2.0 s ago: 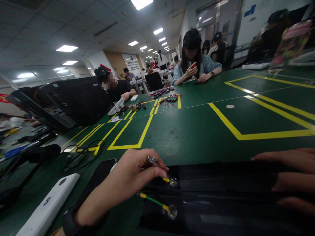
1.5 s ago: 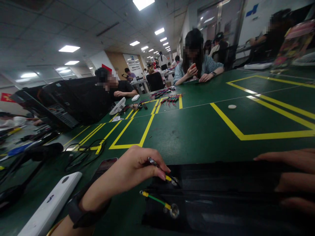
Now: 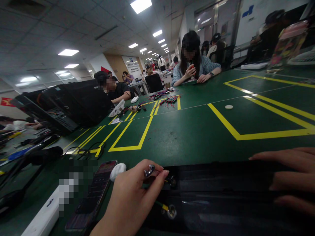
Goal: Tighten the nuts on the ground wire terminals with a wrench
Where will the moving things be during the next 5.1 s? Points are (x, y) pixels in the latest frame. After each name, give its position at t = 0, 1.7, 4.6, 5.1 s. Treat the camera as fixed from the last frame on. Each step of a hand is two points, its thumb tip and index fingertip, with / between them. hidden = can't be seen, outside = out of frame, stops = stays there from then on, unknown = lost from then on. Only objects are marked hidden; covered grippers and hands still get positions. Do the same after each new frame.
right hand: (256, 180)/(256, 162) (267, 185)/(265, 168) (277, 206)/(261, 176) (273, 202)/(257, 170)

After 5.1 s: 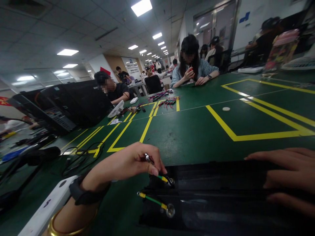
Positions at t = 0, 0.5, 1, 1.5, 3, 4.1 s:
small silver metal wrench: (157, 169) (147, 158) (158, 173) (159, 174) (155, 168) (159, 169)
left hand: (163, 172)/(160, 176) (150, 156)/(153, 157) (161, 169)/(164, 173) (162, 171)/(166, 176) (156, 166)/(160, 170) (160, 167)/(164, 173)

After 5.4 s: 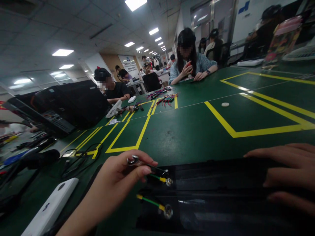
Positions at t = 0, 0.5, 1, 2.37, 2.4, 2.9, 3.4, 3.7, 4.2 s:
small silver metal wrench: (147, 165) (154, 175) (153, 173) (150, 164) (150, 164) (156, 177) stops
left hand: (148, 163)/(153, 166) (155, 172)/(161, 176) (156, 168)/(159, 174) (151, 161)/(156, 162) (151, 161)/(156, 162) (156, 175)/(160, 175) (158, 173)/(163, 175) (157, 171)/(163, 173) (157, 171)/(163, 173)
right hand: (257, 197)/(243, 166) (257, 198)/(244, 167) (264, 197)/(252, 175) (269, 194)/(254, 178) (270, 195)/(254, 179) (251, 199)/(239, 166) unknown

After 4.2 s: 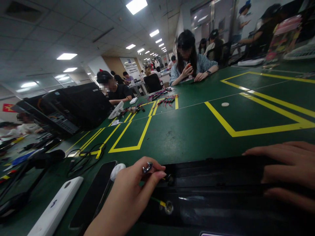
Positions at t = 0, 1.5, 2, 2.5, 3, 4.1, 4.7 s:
small silver metal wrench: (157, 172) (155, 169) (150, 162) (153, 173) (156, 175) (156, 172) (158, 169)
left hand: (158, 169)/(164, 171) (158, 167)/(159, 173) (153, 161)/(152, 162) (154, 171)/(157, 173) (157, 172)/(161, 175) (157, 167)/(161, 172) (159, 167)/(161, 173)

